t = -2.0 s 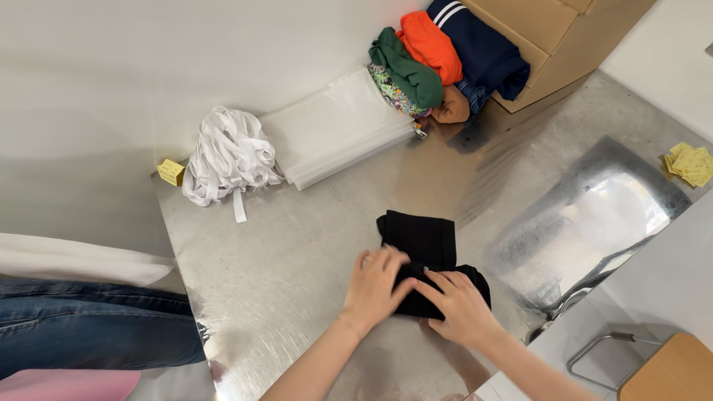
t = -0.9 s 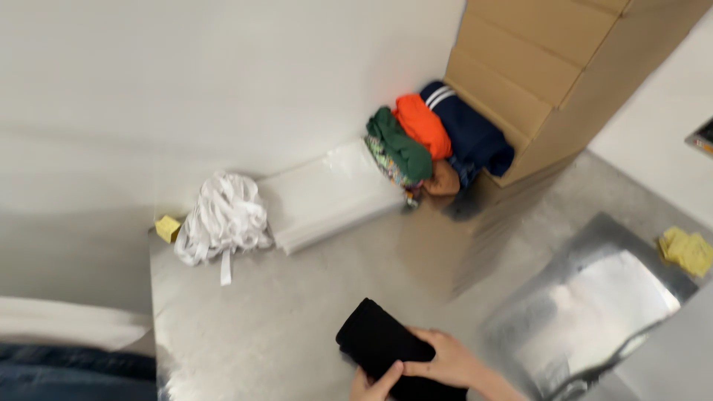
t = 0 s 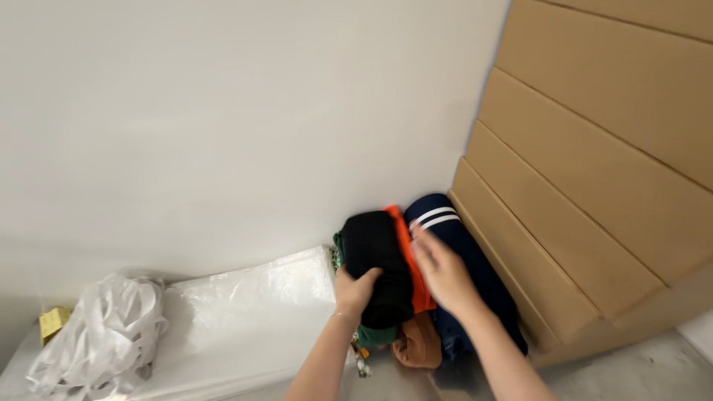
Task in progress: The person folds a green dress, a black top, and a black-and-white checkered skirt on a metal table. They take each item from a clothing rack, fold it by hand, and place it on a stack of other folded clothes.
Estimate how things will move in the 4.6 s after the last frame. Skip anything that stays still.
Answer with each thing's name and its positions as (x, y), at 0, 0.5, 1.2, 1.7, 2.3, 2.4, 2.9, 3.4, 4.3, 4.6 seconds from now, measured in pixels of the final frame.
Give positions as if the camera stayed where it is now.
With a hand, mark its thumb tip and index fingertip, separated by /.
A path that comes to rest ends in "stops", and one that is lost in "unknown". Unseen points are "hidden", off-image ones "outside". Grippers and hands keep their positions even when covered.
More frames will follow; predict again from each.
black top: (375, 265) (365, 265) (358, 268) (353, 274) (366, 295) stops
left hand: (381, 272)/(355, 266) (377, 262)/(352, 258) (402, 289)/(387, 255) (412, 318)/(397, 284) outside outside unknown
right hand: (416, 244)/(413, 227) (388, 257)/(386, 240) (389, 248)/(380, 225) (400, 252)/(392, 231) outside outside unknown

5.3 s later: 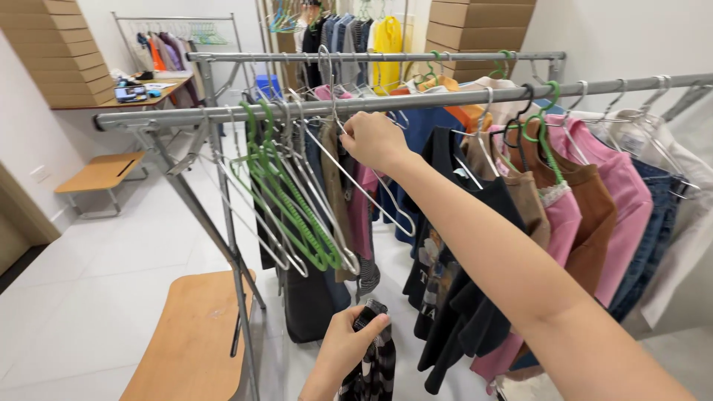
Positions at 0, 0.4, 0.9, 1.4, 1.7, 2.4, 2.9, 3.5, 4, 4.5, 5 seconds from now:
black-and-white checkered skirt: (371, 362) (360, 374) outside outside outside outside outside hidden hidden outside outside
silver wire hanger: (352, 165) (331, 186) (346, 187) (346, 187) hidden hidden hidden hidden hidden hidden hidden
left hand: (387, 315)/(383, 330) (376, 332)/(384, 318) (416, 375)/(423, 372) (414, 371)/(403, 365) (477, 386)/(467, 363) outside unknown
right hand: (345, 136)/(355, 150) (339, 175)/(336, 180) (418, 390)/(437, 373) outside outside unknown

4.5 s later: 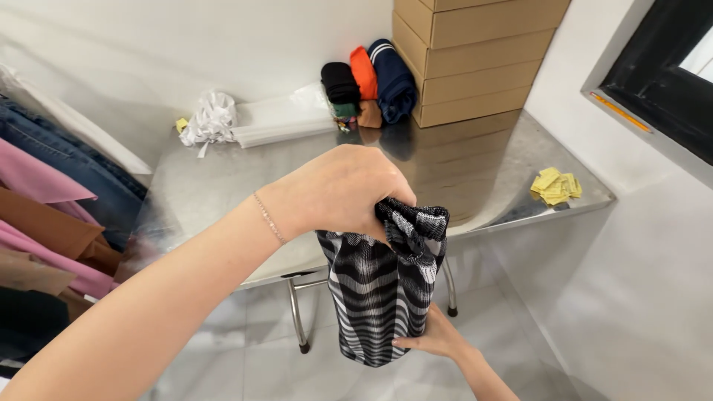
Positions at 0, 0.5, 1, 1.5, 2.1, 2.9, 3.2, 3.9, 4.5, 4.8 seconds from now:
black-and-white checkered skirt: (379, 290) (365, 294) (330, 243) (305, 215) (315, 216) (330, 210) (327, 222) (330, 220) (325, 208) (325, 208)
left hand: (397, 235)/(371, 214) (324, 229)/(319, 213) (250, 159)/(197, 164) (135, 199)/(126, 217) (281, 216)/(273, 201) (355, 176)/(352, 164) (350, 187)/(346, 181) (329, 176)/(327, 175) (393, 207)/(378, 186) (301, 216)/(287, 202)
right hand: (394, 342)/(400, 301) (403, 332)/(407, 325) (472, 298)/(481, 287) (369, 144)/(371, 137) (435, 232)/(444, 220) (476, 173)/(484, 180) (475, 146)/(483, 155) (470, 152)/(472, 143) (415, 193)/(420, 178) (488, 188)/(497, 176)

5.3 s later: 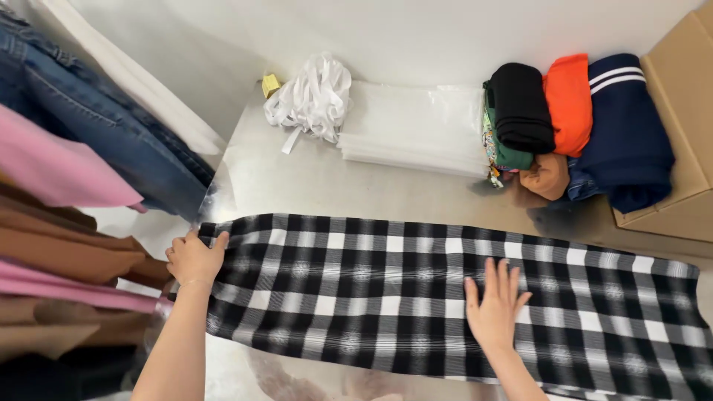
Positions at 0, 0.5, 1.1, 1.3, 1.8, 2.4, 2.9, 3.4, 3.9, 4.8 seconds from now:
black-and-white checkered skirt: (418, 299) (429, 297) (426, 293) (425, 289) (424, 290) (405, 287) (395, 290) (398, 291) (405, 290) (414, 290)
left hand: (225, 234)/(195, 234) (222, 251)/(192, 254) (229, 259)/(212, 254) (223, 255)/(196, 260) (224, 258)/(210, 265) (263, 285)/(266, 266) (256, 298)/(245, 287) (269, 298)/(272, 295) (287, 323)/(283, 288) (319, 326)/(300, 292)
right hand: (470, 281)/(490, 260) (488, 283)/(511, 266) (339, 289)/(345, 259) (356, 288)/(367, 262) (359, 287)/(366, 265) (237, 248)/(234, 224) (253, 238)/(244, 245) (300, 253)/(281, 242) (280, 243)/(271, 246) (325, 230)/(308, 232)

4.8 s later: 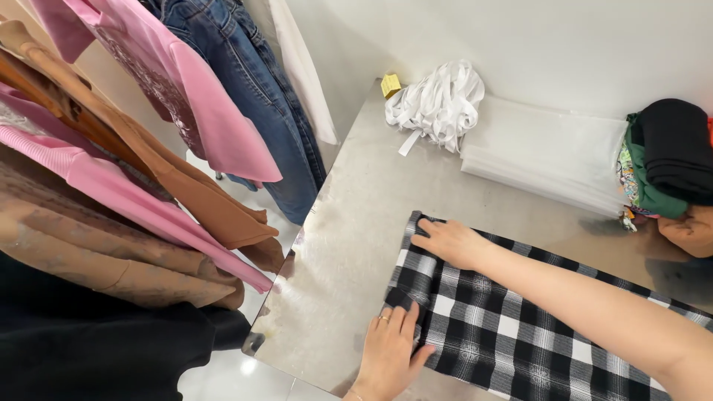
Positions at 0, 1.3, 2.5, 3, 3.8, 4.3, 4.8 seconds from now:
black-and-white checkered skirt: (535, 329) (520, 331) (520, 343) (527, 346) (525, 346) (517, 346) (517, 342)
left hand: (434, 345)/(415, 305) (417, 312)/(377, 289) (436, 368)/(452, 345) (447, 352)/(419, 290) (436, 320)/(395, 290) (411, 329)/(410, 286) (405, 332)/(407, 286)
right hand: (438, 244)/(420, 242) (438, 234)/(415, 231) (450, 254)/(425, 249) (469, 275)/(417, 252) (472, 284)/(419, 253) (461, 264)/(417, 249) (454, 230)/(450, 242)

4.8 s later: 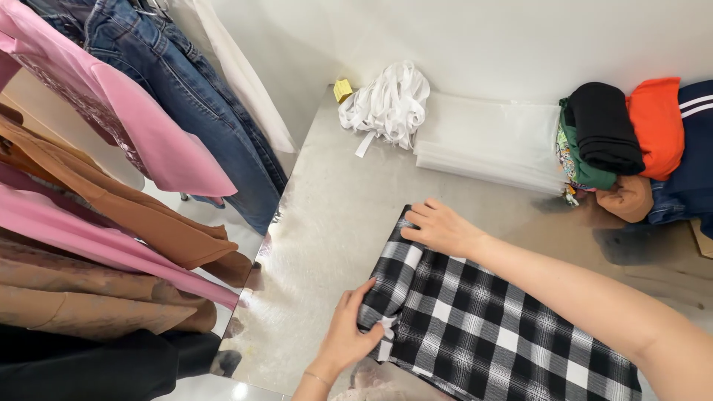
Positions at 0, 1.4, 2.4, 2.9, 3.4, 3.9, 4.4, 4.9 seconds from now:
black-and-white checkered skirt: (479, 317) (491, 327) (460, 314) (454, 321) (452, 313) (458, 337) (457, 332) (452, 339)
left hand: (376, 324)/(375, 280) (442, 331)/(425, 337) (417, 320)/(417, 291) (399, 314)/(411, 289) (413, 304)/(392, 271) (432, 337)/(415, 325) (420, 323)/(425, 318) (463, 362)/(429, 332)
right hand: (414, 221)/(412, 232) (476, 268)/(456, 261) (483, 288)/(468, 254) (464, 293)/(446, 248) (470, 288)/(440, 247) (478, 333)/(485, 306) (487, 340)/(488, 314) (500, 344)/(496, 330)

